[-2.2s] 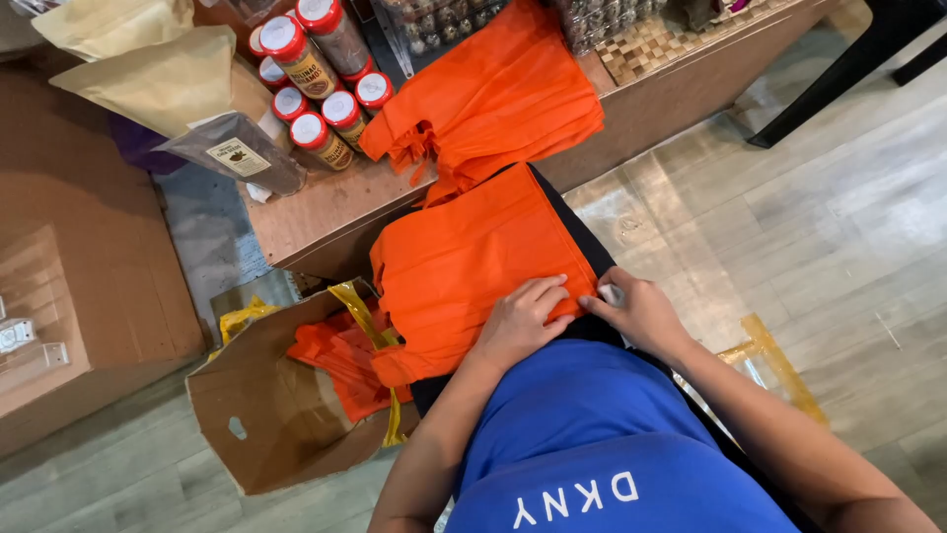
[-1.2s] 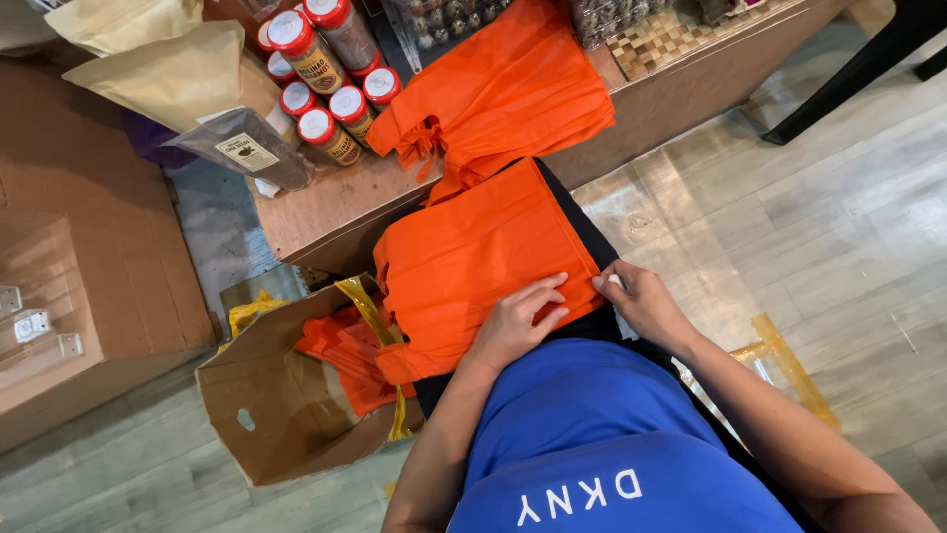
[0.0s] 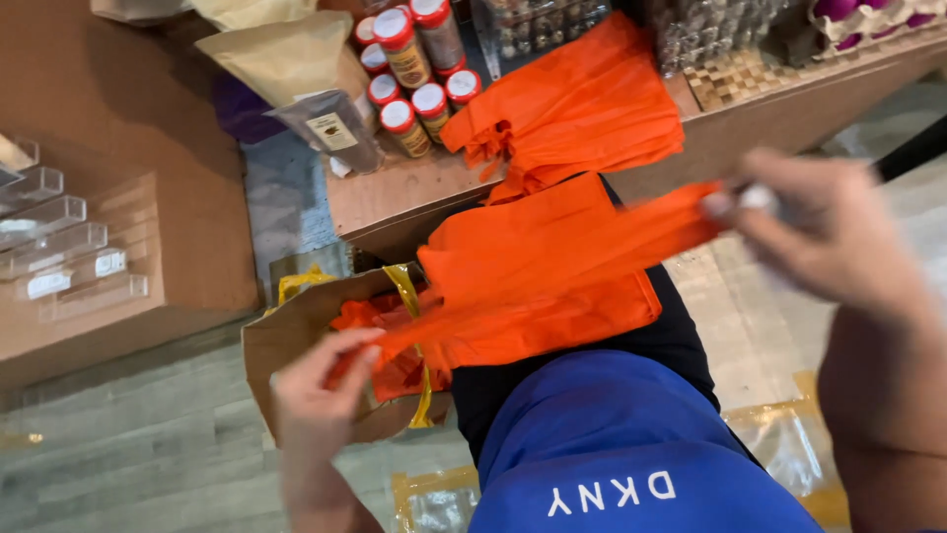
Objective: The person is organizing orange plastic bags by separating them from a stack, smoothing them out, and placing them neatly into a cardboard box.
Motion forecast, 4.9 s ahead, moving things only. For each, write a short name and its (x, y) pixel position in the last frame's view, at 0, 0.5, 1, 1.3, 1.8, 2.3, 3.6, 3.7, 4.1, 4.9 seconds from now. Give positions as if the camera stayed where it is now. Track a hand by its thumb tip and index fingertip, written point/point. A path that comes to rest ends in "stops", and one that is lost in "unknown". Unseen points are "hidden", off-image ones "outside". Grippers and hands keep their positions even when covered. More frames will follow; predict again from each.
orange bag: (540, 278) (567, 283) (572, 272) (560, 279) (557, 273) (580, 257) (564, 284) (561, 284) (570, 254) (568, 81)
white tissue: (747, 198) (551, 222) (460, 234) (602, 189) (549, 221) (485, 261) (694, 201) (695, 212) (708, 153) (715, 122)
left hand: (376, 354)/(381, 335) (397, 248)/(397, 241) (415, 249)/(419, 241) (394, 252)/(402, 244) (473, 354)/(451, 337) (422, 355)/(420, 355) (434, 223)/(409, 213) (431, 225)/(416, 215) (403, 188)/(405, 185) (449, 185)/(450, 172)
right hand: (714, 204)/(723, 220) (622, 124)/(628, 111) (467, 247)/(450, 227) (613, 184)/(603, 170) (464, 307)/(451, 303) (490, 262)/(481, 259) (665, 155)/(671, 181) (652, 180)/(670, 202) (672, 151)/(659, 144) (682, 97)/(681, 87)

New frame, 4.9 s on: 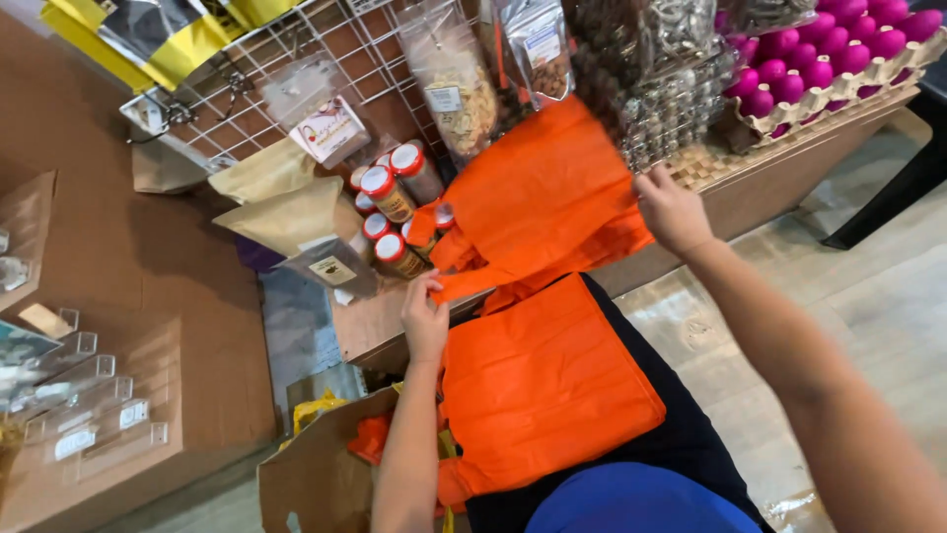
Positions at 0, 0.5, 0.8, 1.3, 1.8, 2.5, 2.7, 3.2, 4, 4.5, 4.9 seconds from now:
orange bag: (536, 195) (545, 213) stops
white tissue: (671, 215) (673, 199) (538, 258) (462, 371) (460, 370) (469, 361) (459, 333) (461, 329) (465, 320) (463, 366) (470, 364)
left hand: (441, 302)/(439, 292) (477, 345)/(459, 316) (445, 363)/(473, 325) (512, 387)/(498, 351) (494, 390)/(490, 350) (463, 394)/(464, 351) (463, 376)/(447, 325) (440, 375)/(435, 331) (459, 342)/(453, 330) (474, 383)/(451, 357) (472, 375)/(446, 349)
right hand: (638, 195)/(635, 188) (673, 203)/(671, 191) (547, 256)/(540, 246) (534, 329)/(531, 296) (533, 325)/(530, 296) (532, 327)/(531, 299) (533, 327)/(532, 299) (532, 326)/(531, 299) (465, 349)/(452, 306) (463, 369)/(457, 360) (516, 326)/(514, 317)

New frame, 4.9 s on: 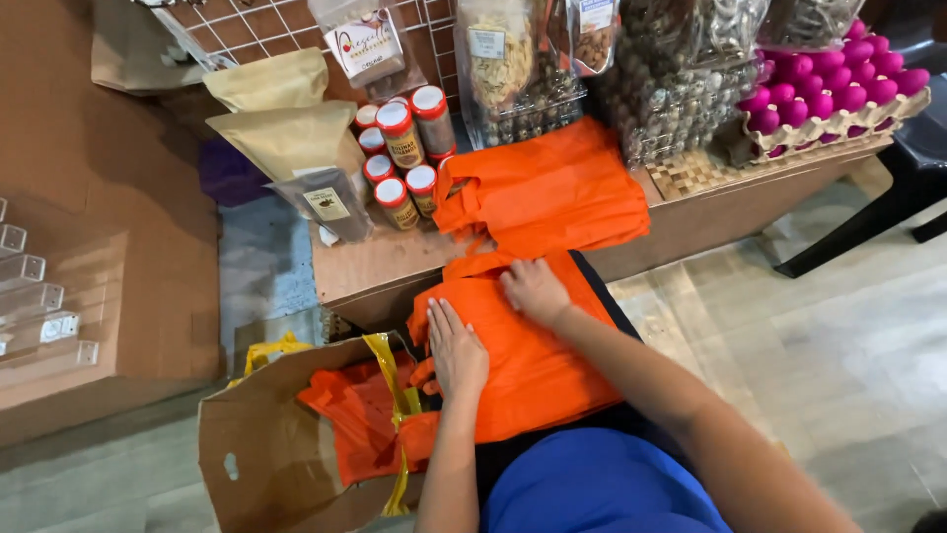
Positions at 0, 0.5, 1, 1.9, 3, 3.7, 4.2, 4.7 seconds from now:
white tissue: (464, 319) (473, 318) (503, 332) (468, 325) (522, 381) (382, 400) (515, 347) (498, 365)
left hand: (466, 329)/(443, 301) (439, 313)/(433, 297) (471, 323)/(458, 298) (479, 316)/(448, 283) (498, 394)/(524, 360) (370, 414)/(373, 382) (513, 369)/(510, 330) (509, 384)/(483, 312)
right hand: (510, 292)/(511, 282) (484, 307)/(474, 305) (513, 330)/(505, 322) (503, 303)/(493, 292) (531, 303)/(522, 280) (530, 302)/(523, 281) (534, 303)/(527, 281) (504, 362)/(488, 348)

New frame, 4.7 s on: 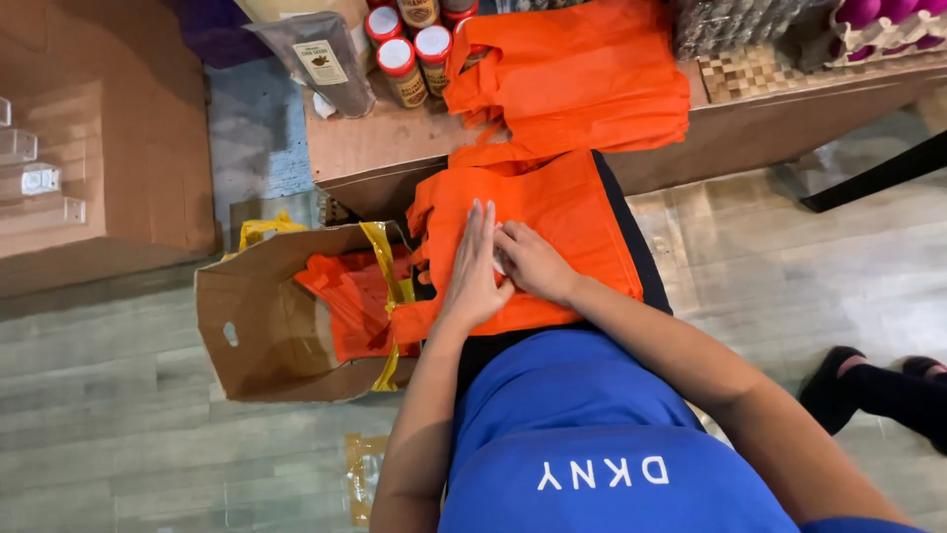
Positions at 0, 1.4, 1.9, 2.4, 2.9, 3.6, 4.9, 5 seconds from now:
orange bag: (527, 240) (527, 240) (527, 240) (527, 240) (520, 242) (507, 240) (541, 243) (542, 246)
white tissue: (499, 264) (497, 277) (601, 244) (623, 247) (626, 246) (606, 254) (397, 182) (398, 231)
left hand: (508, 284)/(490, 203) (503, 261)/(500, 223) (503, 256)/(502, 227) (580, 316)/(585, 274) (574, 295)/(577, 284) (548, 288)/(547, 265) (382, 204)/(380, 195) (387, 211)/(385, 201)
right hand: (505, 261)/(490, 245) (506, 306)/(493, 280) (612, 269)/(608, 256) (628, 270)/(628, 252) (629, 267)/(628, 252) (597, 254)/(588, 236) (428, 177)/(418, 167) (404, 212)/(392, 209)

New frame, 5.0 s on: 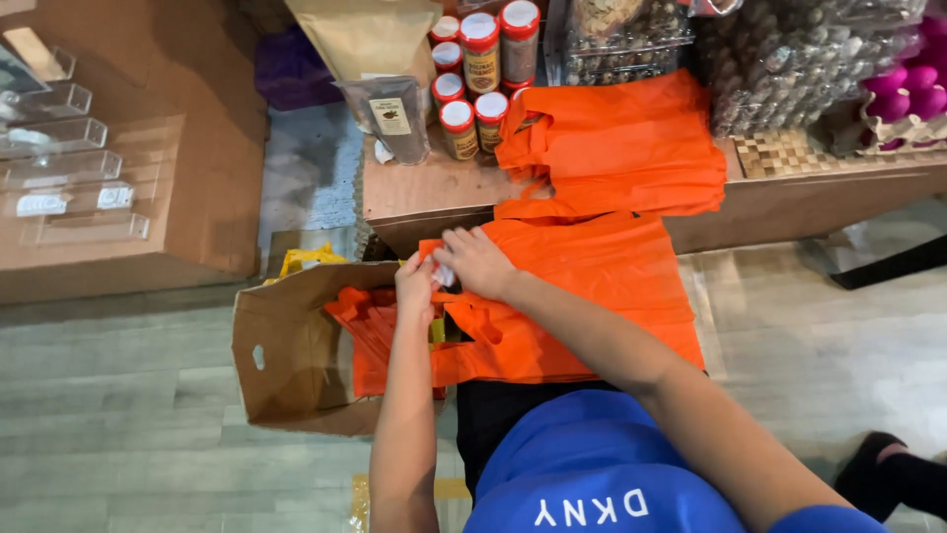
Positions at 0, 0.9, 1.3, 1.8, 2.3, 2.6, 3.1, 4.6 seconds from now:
orange bag: (577, 299) (579, 305) (580, 302) (572, 298) (586, 291) (570, 290) (585, 293) (658, 71)
white tissue: (444, 274) (542, 249) (514, 284) (591, 254) (508, 348) (634, 324) (722, 264) (762, 125)
left hand: (432, 255)/(430, 245) (484, 350)/(462, 325) (460, 348)/(451, 344) (443, 338)/(445, 346) (444, 338)/(449, 342) (444, 335)/(449, 341) (465, 265)/(467, 263) (587, 118)/(584, 132)
right hand: (451, 257)/(440, 253) (567, 253)/(550, 253) (513, 296)/(509, 290) (612, 266)/(605, 259) (502, 357)/(503, 350) (647, 331)/(636, 323) (738, 229)/(718, 247) (772, 93)/(783, 75)

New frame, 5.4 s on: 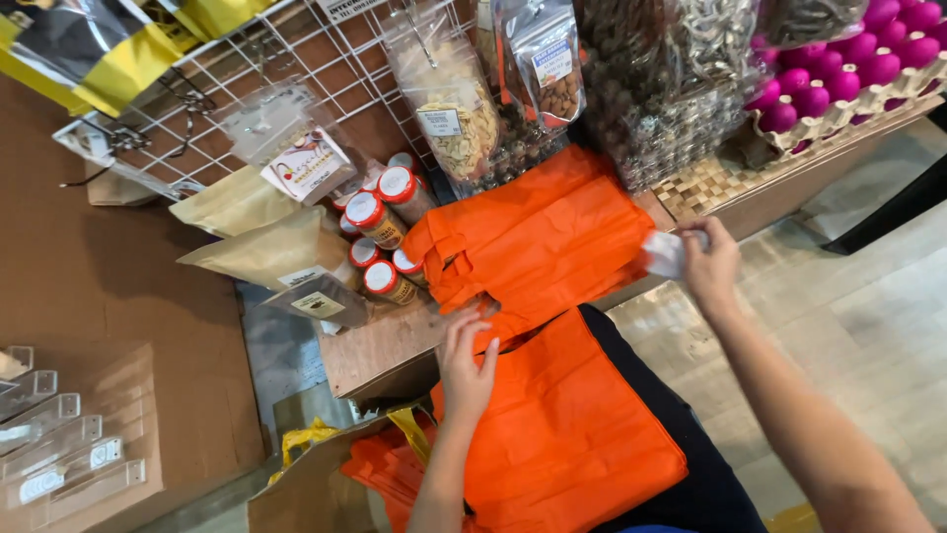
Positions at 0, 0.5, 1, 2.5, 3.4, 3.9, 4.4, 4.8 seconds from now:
orange bag: (536, 240) (548, 255) stops
white tissue: (664, 255) (486, 432) (464, 405) hidden (489, 393) (461, 365) (545, 374) (431, 388)
left hand: (496, 340)/(491, 329) (465, 442)/(463, 409) (473, 427)/(462, 397) (438, 437)/(443, 443) (490, 422)/(472, 376) (457, 399)/(439, 351) (552, 386)/(524, 357) (421, 402)/(399, 381)
right hand: (686, 232)/(679, 224) (535, 357)/(523, 334) (553, 357)/(548, 324) (549, 355)/(544, 330) (554, 350)/(546, 327) (555, 346)/(545, 322) stops

